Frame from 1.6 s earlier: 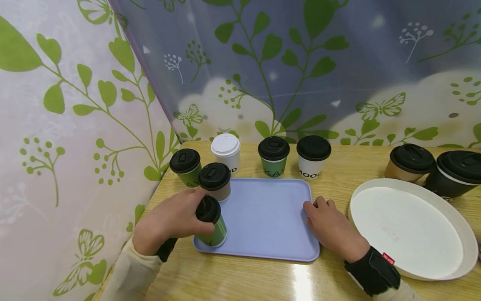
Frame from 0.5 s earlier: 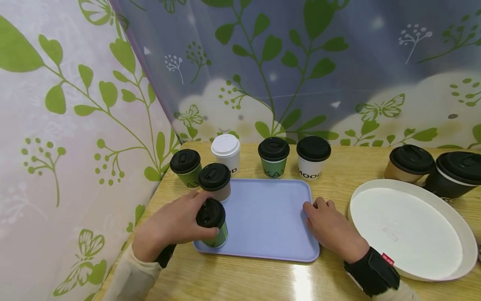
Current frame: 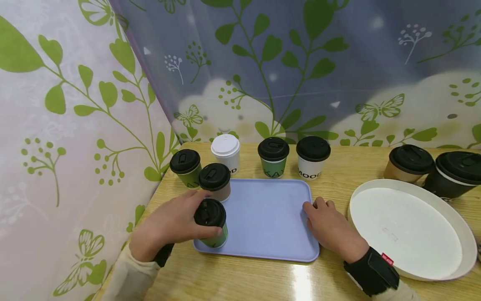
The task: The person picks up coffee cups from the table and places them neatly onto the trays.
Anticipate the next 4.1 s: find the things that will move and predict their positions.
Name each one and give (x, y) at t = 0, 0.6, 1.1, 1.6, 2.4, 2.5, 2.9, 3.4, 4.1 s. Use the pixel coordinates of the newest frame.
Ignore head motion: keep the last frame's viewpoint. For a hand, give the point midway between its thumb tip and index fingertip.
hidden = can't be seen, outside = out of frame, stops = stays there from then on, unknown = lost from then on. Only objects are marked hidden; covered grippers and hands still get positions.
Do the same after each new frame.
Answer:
left hand: (218, 207) (205, 175) (198, 154) (197, 147) (204, 149) (203, 150) (202, 151) (202, 151) (188, 146)

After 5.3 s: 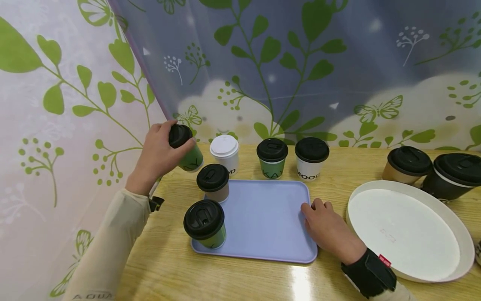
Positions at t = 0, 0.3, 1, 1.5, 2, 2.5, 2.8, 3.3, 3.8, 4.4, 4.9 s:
green paper cup with black lid: (185, 148) (195, 146) (217, 148) (232, 147) (242, 147) (249, 153) (251, 157) (253, 163) (255, 171) (254, 180) (253, 186)
left hand: (188, 131) (198, 130) (224, 133) (240, 134) (250, 134) (257, 141) (259, 146) (263, 154) (265, 161) (264, 169) (265, 175)

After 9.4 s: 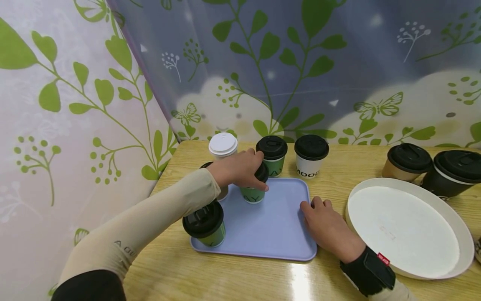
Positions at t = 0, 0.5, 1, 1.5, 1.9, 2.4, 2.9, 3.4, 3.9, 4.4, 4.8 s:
white paper cup with white lid: (224, 152) (224, 152) (224, 152) (224, 152) (224, 152) (225, 152) (226, 153) (226, 153) (226, 153) (224, 146) (218, 136)
left hand: (264, 170) (265, 171) (267, 156) (243, 134) (234, 139) (234, 141) (235, 142) (234, 142) (234, 142) (229, 134) (221, 125)

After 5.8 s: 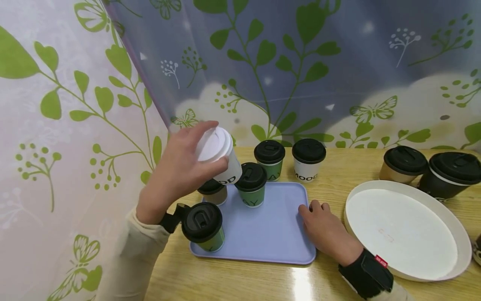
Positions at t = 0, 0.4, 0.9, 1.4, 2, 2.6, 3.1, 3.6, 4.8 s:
white paper cup with white lid: (219, 156) (227, 167) (229, 171) (240, 193) (252, 213) (255, 228) (252, 230) (248, 224) (251, 217)
left hand: (222, 142) (231, 154) (234, 160) (249, 183) (262, 208) (265, 221) (263, 223) (257, 216) (259, 208)

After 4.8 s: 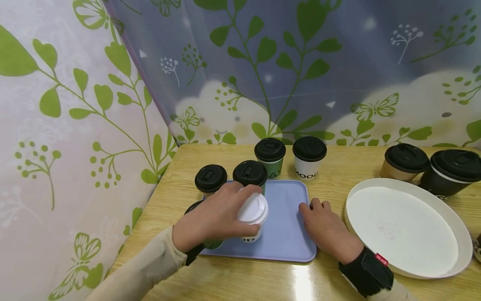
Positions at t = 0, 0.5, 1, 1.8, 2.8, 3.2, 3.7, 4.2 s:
left hand: (260, 206) (261, 208) (260, 209) (261, 211) (260, 213) (263, 208) (272, 162) (278, 144)

